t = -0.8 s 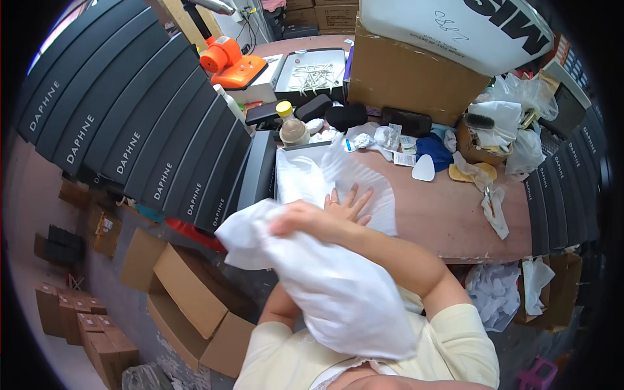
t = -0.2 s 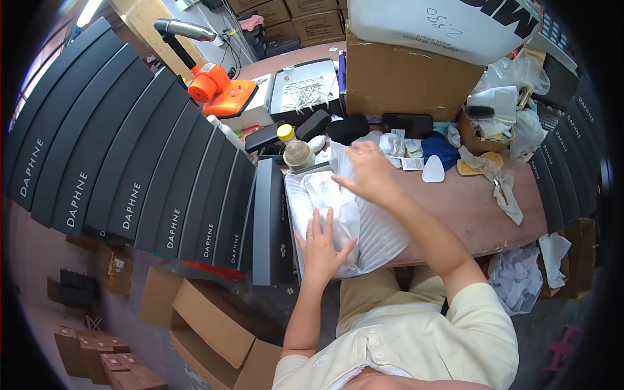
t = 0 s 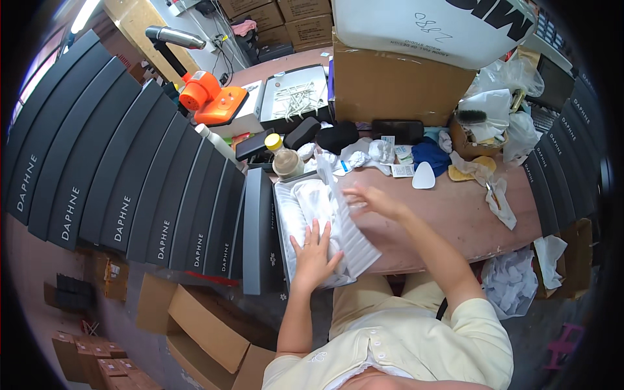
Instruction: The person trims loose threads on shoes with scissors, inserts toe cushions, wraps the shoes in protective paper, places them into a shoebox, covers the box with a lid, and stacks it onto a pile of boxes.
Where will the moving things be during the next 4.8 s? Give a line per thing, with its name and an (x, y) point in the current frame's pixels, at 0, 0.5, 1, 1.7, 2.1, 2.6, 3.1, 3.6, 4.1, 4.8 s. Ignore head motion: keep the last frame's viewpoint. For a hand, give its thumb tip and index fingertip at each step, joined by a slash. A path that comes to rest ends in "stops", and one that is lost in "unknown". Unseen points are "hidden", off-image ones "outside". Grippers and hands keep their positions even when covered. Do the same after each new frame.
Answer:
white protective paper sheet: (347, 224) (316, 237) (309, 222) hidden hidden hidden hidden hidden hidden hidden
gray shoebox base: (311, 229) (311, 229) (307, 239) (327, 268) (337, 283) (340, 258) (462, 245) hidden hidden hidden
gray DAPHNE shoebox lid: (259, 231) (259, 231) (245, 238) (283, 255) (359, 240) (349, 245) (480, 229) hidden hidden hidden
left hand: (339, 253)/(327, 223) (313, 283)/(310, 276) (300, 277)/(284, 264) (313, 290)/(302, 275) (318, 275)/(309, 256) (308, 251)/(318, 245) (369, 226)/(375, 196) unknown
right hand: (349, 189)/(341, 187) (276, 226)/(286, 216) (236, 257)/(224, 240) (321, 163)/(300, 159) (361, 183)/(359, 187) (342, 194)/(350, 193) (491, 285)/(501, 234) unknown

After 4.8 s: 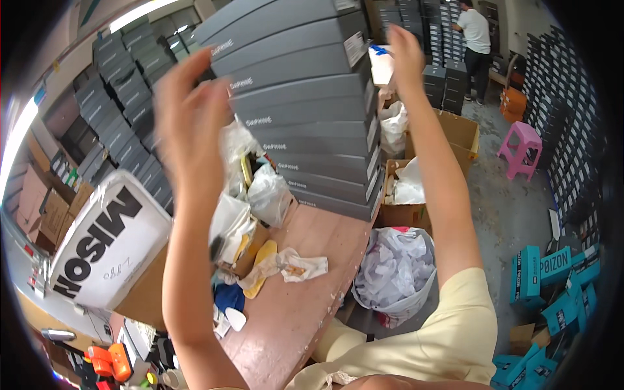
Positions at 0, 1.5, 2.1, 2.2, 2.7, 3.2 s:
closed gray DAPHNE shoebox: hidden hidden outside (209, 388) (244, 374) (243, 374)
right hand: (391, 34)/(388, 30) (236, 338)/(230, 333) (186, 378)/(184, 382) (217, 370)/(218, 374) (271, 371)/(263, 357) (273, 368)/(267, 356)

